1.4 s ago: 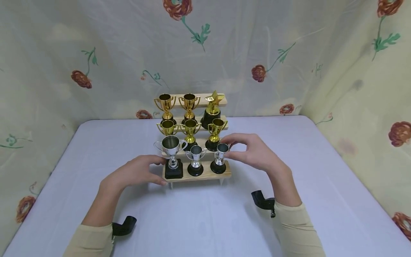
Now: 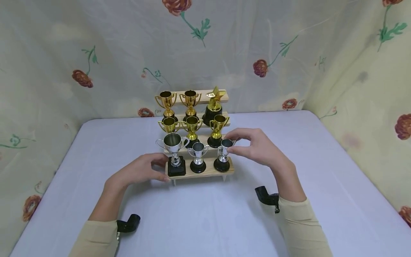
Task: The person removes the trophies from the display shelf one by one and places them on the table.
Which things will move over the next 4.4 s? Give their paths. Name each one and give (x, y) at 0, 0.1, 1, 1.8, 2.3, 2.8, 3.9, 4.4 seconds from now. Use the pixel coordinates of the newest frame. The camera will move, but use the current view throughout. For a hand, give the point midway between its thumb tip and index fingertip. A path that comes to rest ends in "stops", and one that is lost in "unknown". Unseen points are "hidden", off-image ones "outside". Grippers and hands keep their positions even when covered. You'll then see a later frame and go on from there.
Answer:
small silver trophy with round base: (223, 156) (225, 154) (242, 146) (245, 140) stops
right hand: (232, 143) (233, 143) (250, 135) (254, 131) (252, 131) (254, 132) (255, 127) (253, 124)

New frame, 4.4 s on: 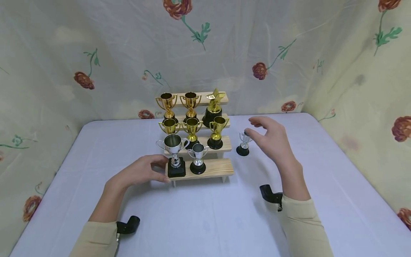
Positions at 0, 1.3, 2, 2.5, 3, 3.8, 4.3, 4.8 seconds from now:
right hand: (253, 125) (229, 140) (219, 147) (215, 149) (210, 148) (204, 151) (204, 153) (210, 151)

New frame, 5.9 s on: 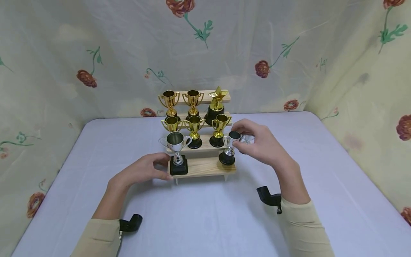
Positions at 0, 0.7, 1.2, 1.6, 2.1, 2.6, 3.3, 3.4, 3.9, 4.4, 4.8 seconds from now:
small silver trophy with round base: (229, 148) (247, 142) (258, 138) (262, 137) (263, 139) (262, 142) (259, 142) stops
right hand: (238, 137) (255, 131) (265, 128) (270, 128) (272, 129) (270, 132) (268, 132) (268, 132) (267, 132) (269, 125) (265, 121)

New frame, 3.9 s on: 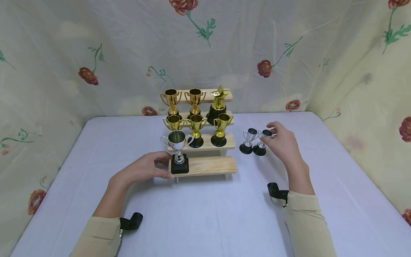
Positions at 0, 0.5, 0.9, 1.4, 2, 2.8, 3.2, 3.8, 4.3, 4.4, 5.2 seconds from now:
right hand: (268, 132) (271, 125) (267, 121) (261, 120) (249, 123) (231, 132) (222, 135) (210, 138) (200, 140) (199, 140) (196, 138)

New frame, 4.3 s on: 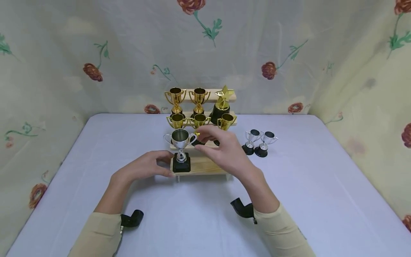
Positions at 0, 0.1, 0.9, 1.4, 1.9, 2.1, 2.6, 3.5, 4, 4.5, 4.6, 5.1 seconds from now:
large silver trophy with square base: (181, 151) (181, 151) (182, 151) (184, 152) (192, 151) (196, 151) (209, 150) (232, 140) (239, 139) (247, 138) (249, 138) (254, 137)
right hand: (204, 140) (203, 139) (199, 137) (202, 138) (210, 135) (213, 134) (225, 131) (251, 122) (258, 121) (265, 120) (266, 120) (271, 120)

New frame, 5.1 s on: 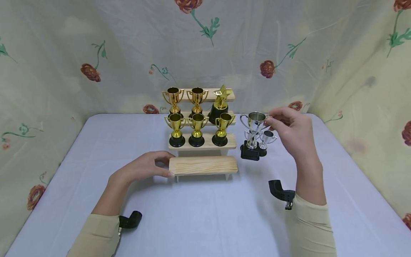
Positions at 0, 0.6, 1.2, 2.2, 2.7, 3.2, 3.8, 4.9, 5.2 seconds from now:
large silver trophy with square base: (253, 136) (261, 142) (273, 140) (284, 136) (281, 134) (280, 136) (276, 144) stops
right hand: (270, 119) (276, 125) (288, 123) (300, 123) (297, 122) (297, 125) (301, 121) (281, 114) (274, 115)

